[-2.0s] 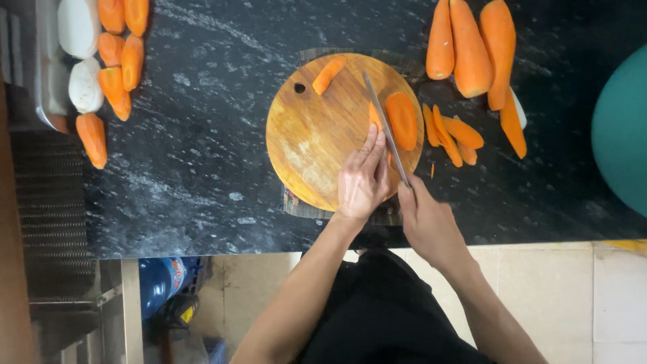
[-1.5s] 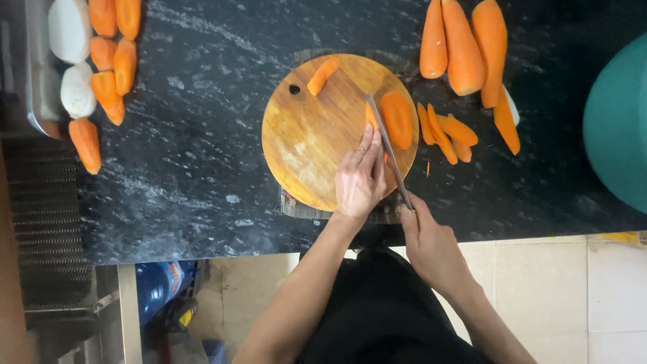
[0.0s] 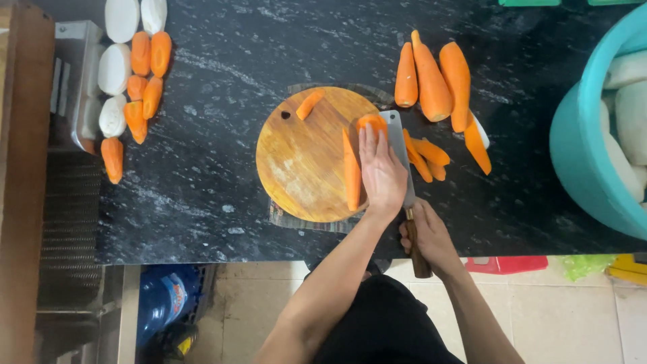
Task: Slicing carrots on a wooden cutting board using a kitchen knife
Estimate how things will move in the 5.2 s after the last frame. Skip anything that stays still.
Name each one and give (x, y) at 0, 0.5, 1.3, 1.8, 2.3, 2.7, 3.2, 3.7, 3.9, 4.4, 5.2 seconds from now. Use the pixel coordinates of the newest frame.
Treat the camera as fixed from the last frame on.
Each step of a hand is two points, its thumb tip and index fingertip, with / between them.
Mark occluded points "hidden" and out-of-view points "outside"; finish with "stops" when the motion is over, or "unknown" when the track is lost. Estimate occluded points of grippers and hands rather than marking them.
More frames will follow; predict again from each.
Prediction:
kitchen knife with wooden handle: (407, 196) (405, 204) (211, 209) (199, 206) (247, 190) (380, 171) (369, 187) (369, 172) (366, 171) (364, 171) (368, 182)
carrot, cut at an angle: (352, 170) (352, 170) (352, 170) (352, 170) (352, 170) (345, 160) (354, 149) stops
stack of carrot slices: (371, 133) (381, 118) (155, 172) (140, 165) (130, 159) stops
left hand: (389, 150)/(381, 132) (393, 135)/(383, 120) (166, 177)/(142, 168) (152, 179)/(144, 175) (157, 165)/(153, 162) (353, 179)/(332, 153) (359, 165)/(355, 149) stops
right hand: (417, 204)/(401, 200) (413, 201)/(399, 197) (214, 209)/(218, 210) (197, 208)/(210, 206) (256, 197)/(255, 197) (374, 189)/(380, 179) (357, 211)/(367, 186) (365, 194)/(368, 181) (364, 191)/(367, 181) (362, 194)/(370, 181) (364, 206)/(371, 193)

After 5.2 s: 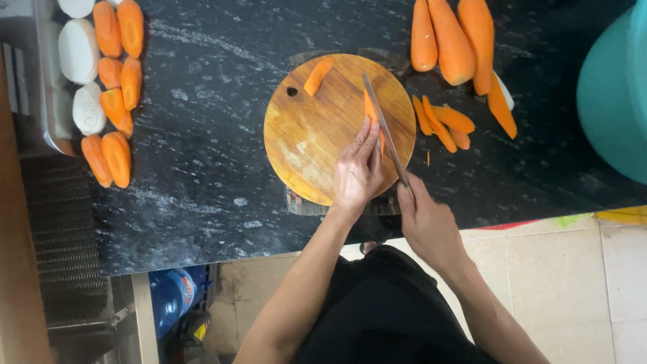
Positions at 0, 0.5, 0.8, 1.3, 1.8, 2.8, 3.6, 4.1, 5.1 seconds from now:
kitchen knife with wooden handle: (396, 162) (391, 148) (389, 143) (397, 167) (404, 160) (387, 147) (389, 159) (396, 161) (391, 165)
carrot, cut at an angle: (375, 124) (372, 122) (374, 125) (373, 123) (373, 123) (373, 135) stops
right hand: (397, 189)/(398, 173) (390, 172)/(391, 162) (385, 161)/(388, 151) (397, 188)/(398, 178) (401, 173)/(398, 165) (385, 166)/(385, 160) (383, 175)/(385, 168) (391, 180)/(393, 165) (390, 188)/(392, 174)

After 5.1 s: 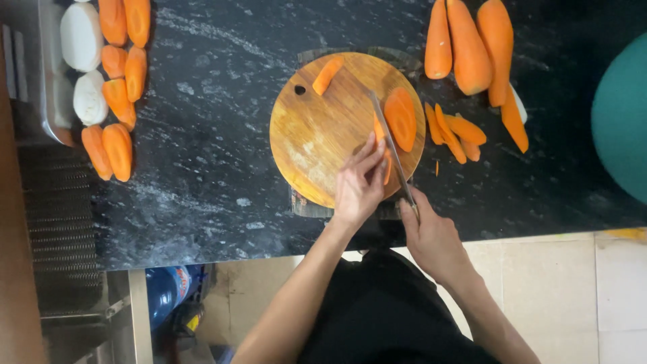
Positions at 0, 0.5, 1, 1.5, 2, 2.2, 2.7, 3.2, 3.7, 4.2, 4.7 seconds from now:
kitchen knife with wooden handle: (402, 179) (408, 171) (443, 181) (429, 186) (431, 186) (428, 186) (390, 187) (228, 203) (234, 195) (394, 146) (409, 181)
carrot, cut at an angle: (383, 148) (383, 151) (365, 155) (365, 155) (365, 155) (365, 155) (365, 155) (365, 155) (365, 155) (363, 153) (383, 135)
stack of carrot slices: (401, 118) (401, 118) (405, 125) (403, 119) (397, 115) (396, 115) (343, 116) (160, 156) (141, 137) (143, 146) (143, 146)
left hand: (386, 161)/(387, 139) (387, 162)/(385, 140) (405, 143)/(392, 119) (419, 131)/(404, 110) (406, 119)/(402, 102) (408, 124)/(398, 102) (358, 127)/(347, 107) (183, 158)/(168, 151) (158, 152)/(155, 149) (373, 168)/(353, 150) (390, 151)/(380, 133)
right hand: (401, 202)/(402, 187) (404, 185)/(400, 172) (455, 193)/(439, 190) (440, 194)/(424, 189) (442, 194)/(425, 190) (440, 195)/(423, 190) (402, 197)/(388, 195) (232, 198)/(234, 207) (238, 194)/(238, 197) (400, 160)/(395, 160) (406, 204)/(407, 185)

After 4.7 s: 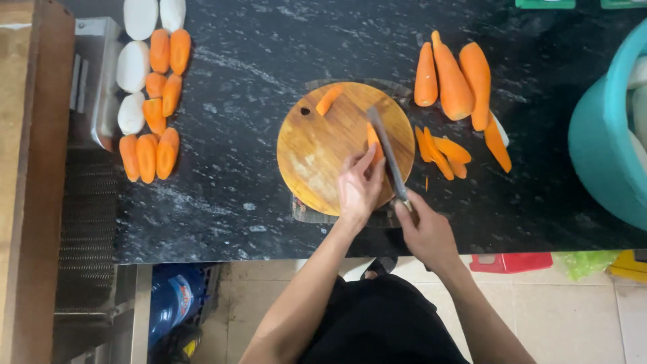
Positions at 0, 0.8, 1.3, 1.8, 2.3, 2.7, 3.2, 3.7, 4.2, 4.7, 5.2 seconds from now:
kitchen knife with wooden handle: (398, 187) (392, 185) (393, 171) (388, 171) (391, 182) (385, 169) (390, 177) (392, 192) (384, 178) (392, 180) (384, 183)
left hand: (383, 162)/(375, 146) (378, 165)/(379, 147) (375, 168)/(380, 150) (375, 167)/(380, 149) (375, 168)/(380, 149) (373, 166)/(378, 147) (374, 174)/(377, 156) (373, 173)/(377, 155) (373, 170)/(375, 157) (373, 176)/(375, 163) (375, 176)/(375, 163)
right hand: (394, 206)/(397, 192) (388, 197)/(390, 184) (387, 193)/(394, 178) (384, 191)/(390, 179) (388, 205)/(393, 192) (380, 184)/(383, 173) (383, 197)/(390, 184) (388, 217)/(394, 204) (378, 192)/(385, 183) (384, 194)/(389, 184) (376, 201)/(384, 189)

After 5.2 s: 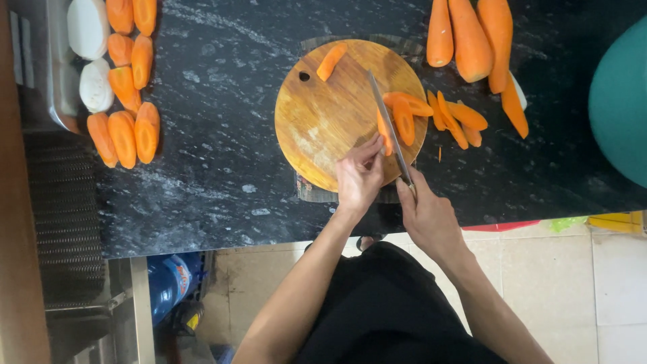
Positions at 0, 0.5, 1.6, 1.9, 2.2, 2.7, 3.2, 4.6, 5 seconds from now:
kitchen knife with wooden handle: (400, 161) (401, 169) (398, 165) (401, 181) (395, 172) (395, 165) (448, 169) (450, 180) (449, 182)
carrot, cut at an angle: (384, 132) (383, 132) (385, 138) (383, 140) (381, 139) (382, 141) hidden (345, 86) (345, 86)
stack of carrot slices: (406, 112) (406, 112) (406, 112) (406, 112) (406, 112) (406, 112) (406, 118) (392, 109) (396, 111)
left hand: (385, 151)/(386, 136) (385, 150)/(385, 136) (383, 149)/(380, 144) (383, 149)/(380, 145) (382, 150)/(381, 147) (382, 148)/(382, 144) (418, 141)/(383, 107) (390, 126)/(376, 105) (415, 123)/(396, 101)
right hand: (394, 182)/(398, 167) (397, 191)/(401, 177) (390, 185)/(393, 171) (395, 203)/(400, 190) (388, 193)/(394, 180) (388, 182)/(392, 169) (442, 183)/(441, 177) (450, 193)/(445, 184) (453, 194)/(445, 185)

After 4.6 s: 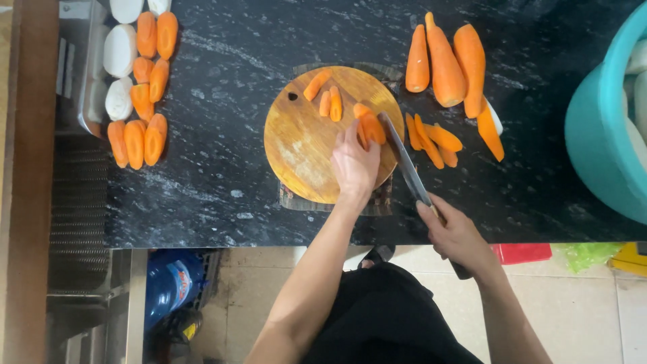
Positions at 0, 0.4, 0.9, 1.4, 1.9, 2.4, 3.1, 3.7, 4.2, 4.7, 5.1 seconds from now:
kitchen knife with wooden handle: (421, 194) (419, 196) (420, 190) (419, 186) (419, 187) (414, 190) (413, 191) (412, 193) (408, 191) (374, 193) (273, 190)
stack of carrot slices: (370, 125) (370, 126) (372, 121) (371, 120) (371, 121) (368, 120) (366, 120) (366, 124) (366, 125) (329, 121) (215, 137)
left hand: (370, 142)/(358, 122) (390, 139)/(372, 118) (380, 149)/(372, 122) (379, 136)/(376, 139) (380, 126)/(369, 135) (379, 133)/(363, 134) (372, 138)/(365, 134) (374, 133)/(366, 132) (374, 129)/(359, 124) (335, 132)/(323, 121) (232, 141)/(215, 136)
right hand: (418, 206)/(418, 198) (419, 206)/(418, 199) (423, 202)/(419, 196) (420, 200)/(419, 194) (421, 199)/(421, 194) (417, 199)/(414, 196) (414, 200)/(412, 196) (416, 201)/(406, 196) (414, 200)/(404, 193) (382, 202)/(365, 200) (281, 189)/(296, 224)

